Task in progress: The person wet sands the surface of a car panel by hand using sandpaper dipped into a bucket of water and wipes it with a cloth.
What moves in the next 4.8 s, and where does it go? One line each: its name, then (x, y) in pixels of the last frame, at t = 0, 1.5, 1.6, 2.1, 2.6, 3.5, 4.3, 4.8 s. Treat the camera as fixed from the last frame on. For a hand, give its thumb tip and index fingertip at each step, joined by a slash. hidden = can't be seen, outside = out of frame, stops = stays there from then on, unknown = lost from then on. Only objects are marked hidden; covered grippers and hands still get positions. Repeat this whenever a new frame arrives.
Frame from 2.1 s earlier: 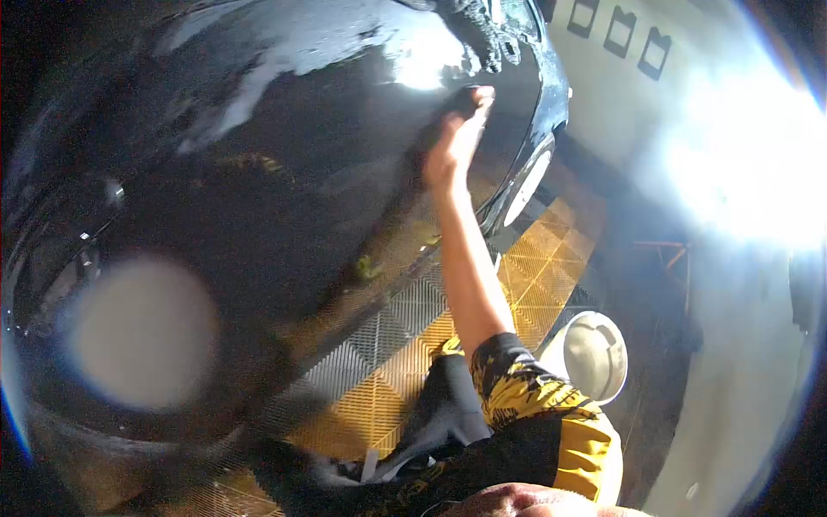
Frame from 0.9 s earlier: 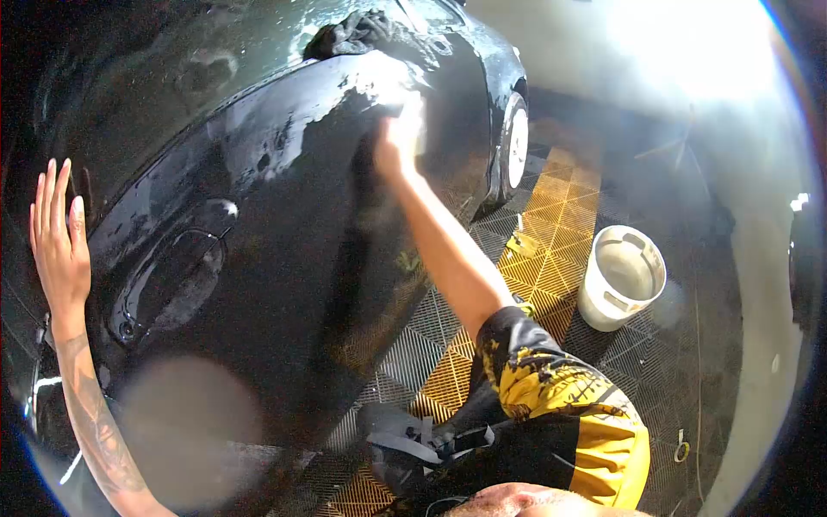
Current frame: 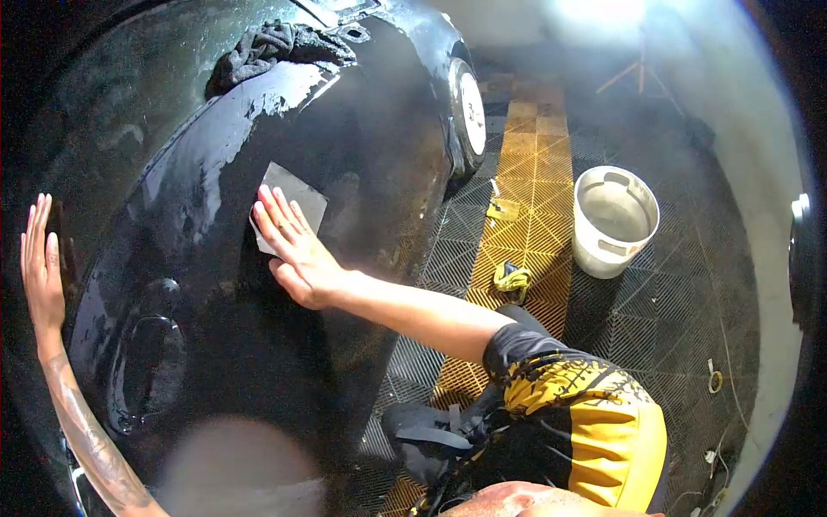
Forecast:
gray-black sandpaper sheet: (291, 207) (286, 205) (294, 189) (328, 125) (399, 110) (592, 237) (605, 250) (609, 243)
right hand: (284, 235)/(269, 180) (287, 252)/(266, 197) (295, 233)/(275, 181) (306, 177)/(305, 130) (401, 115)/(399, 120) (591, 245)/(596, 243) (613, 236)/(604, 246) (606, 242)/(600, 247)

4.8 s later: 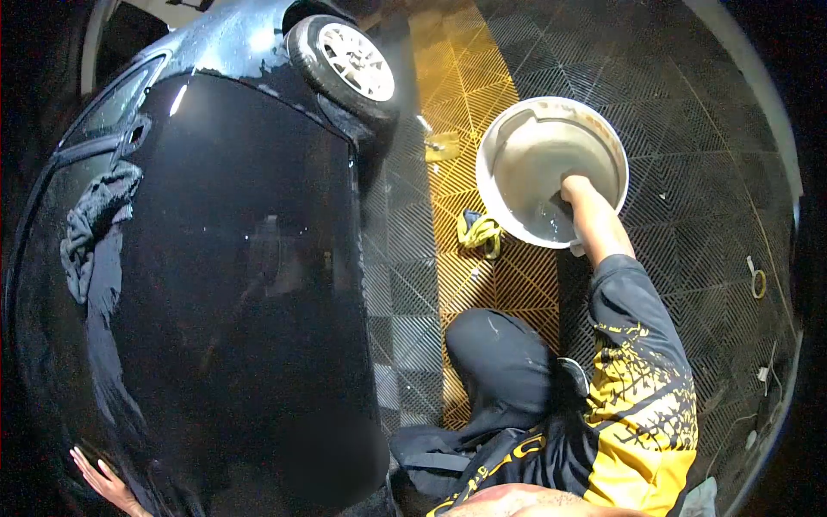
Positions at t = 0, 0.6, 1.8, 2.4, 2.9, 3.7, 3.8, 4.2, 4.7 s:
gray-black sandpaper sheet: (563, 200) (563, 194) (167, 274) (150, 348) (152, 354) (158, 364) (143, 337) (142, 280) (155, 318)
left hand: (94, 459)/(73, 447) (92, 466)/(72, 451) (103, 472)/(84, 461) (102, 469)/(83, 458) stops
right hand: (557, 204)/(553, 208) (567, 199)/(568, 186) (194, 292)/(173, 283) (161, 372)/(133, 335) (136, 338)/(118, 333) (181, 392)/(145, 374) (162, 369)/(129, 346) (149, 321)/(126, 289) (172, 356)/(143, 337)

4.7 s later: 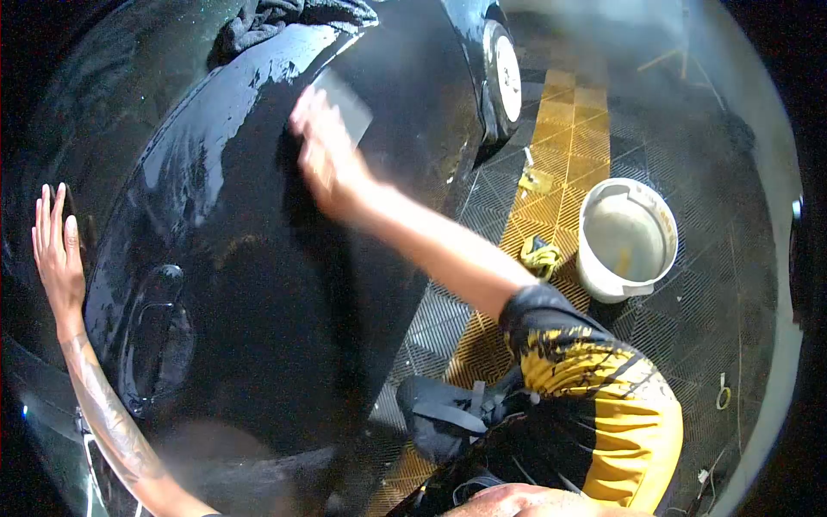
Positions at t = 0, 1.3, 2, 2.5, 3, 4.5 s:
gray-black sandpaper sheet: (339, 109) (348, 71) (348, 84) (630, 201) hidden (292, 128)
left hand: (67, 220)/(59, 184) (69, 219)/(59, 186) (69, 220)/(60, 187) (68, 220)/(58, 186) (82, 219)/(73, 181) (218, 79)/(224, 47)
right hand: (314, 153)/(303, 115) (322, 97)/(323, 69) (342, 108)/(345, 70) (630, 196)/(623, 193) (619, 256)/(614, 262) (245, 144)/(297, 125)

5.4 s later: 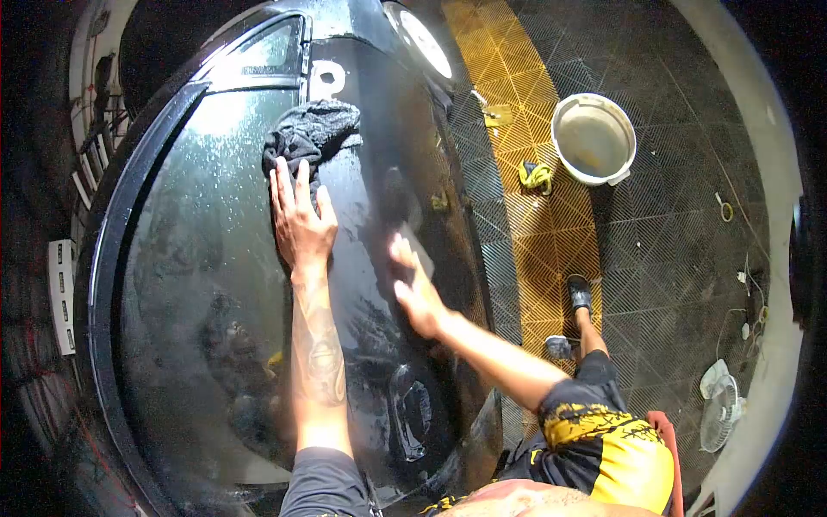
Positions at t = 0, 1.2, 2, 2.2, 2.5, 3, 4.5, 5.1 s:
gray-black sandpaper sheet: (412, 251) (402, 190) (410, 219) (408, 240) (395, 183) (406, 191) (423, 275) (407, 183)
right hand: (398, 286)/(400, 245) (388, 221)/(392, 190) (396, 253)/(400, 209) (398, 274)/(400, 228) (383, 220)/(388, 180) (389, 224)/(396, 187) (409, 302)/(408, 258) (392, 216)/(396, 183)

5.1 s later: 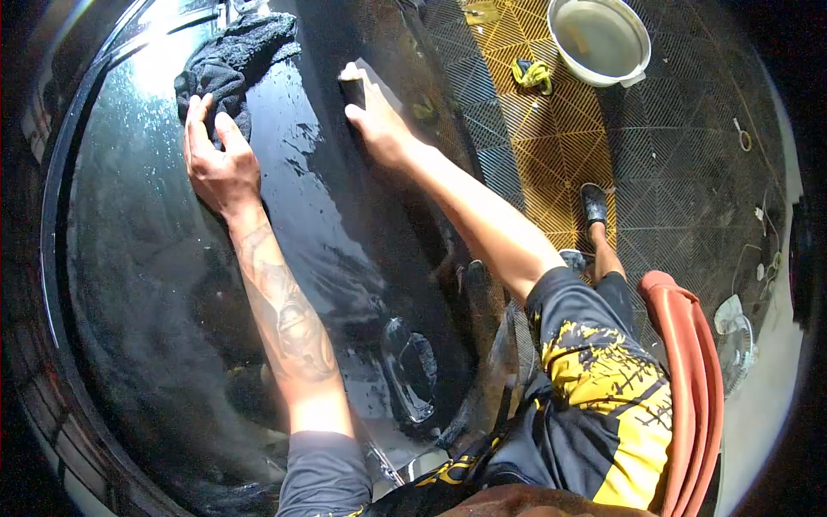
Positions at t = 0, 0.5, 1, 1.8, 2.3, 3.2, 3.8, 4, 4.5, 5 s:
gray-black sandpaper sheet: (364, 87) (379, 107) (396, 168) (402, 123) (416, 183) (417, 190) (435, 253) (416, 163) (427, 244) (368, 239)
dark gray cloth: (230, 62) (230, 62) (230, 62) (230, 62) (230, 62) (230, 62) (243, 112) (261, 128) (299, 153) (267, 204)
right hand: (352, 131)/(351, 90) (367, 160)/(369, 107) (386, 214)/(381, 159) (394, 152)/(385, 120) (403, 222)/(397, 168) (400, 225)/(395, 174) (422, 288)/(416, 237) (400, 205)/(398, 157) (418, 294)/(409, 243) (365, 298)/(336, 240)

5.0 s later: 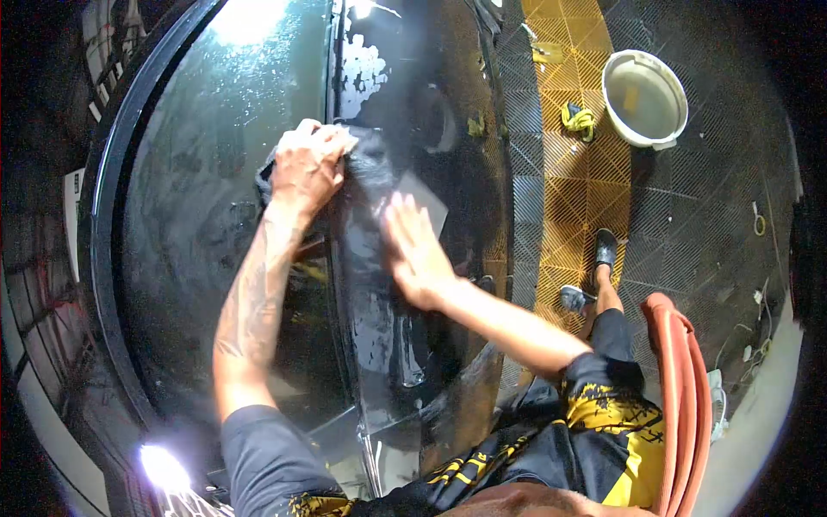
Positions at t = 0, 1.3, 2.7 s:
gray-black sandpaper sheet: (419, 207) (372, 70) (380, 47)
dark gray cloth: (339, 158) (110, 188) (108, 184)
left hand: (329, 161)/(345, 138) (78, 198)/(79, 170) (80, 191)/(83, 163)
right hand: (401, 254)/(394, 199) (362, 101)/(343, 61) (367, 85)/(360, 45)

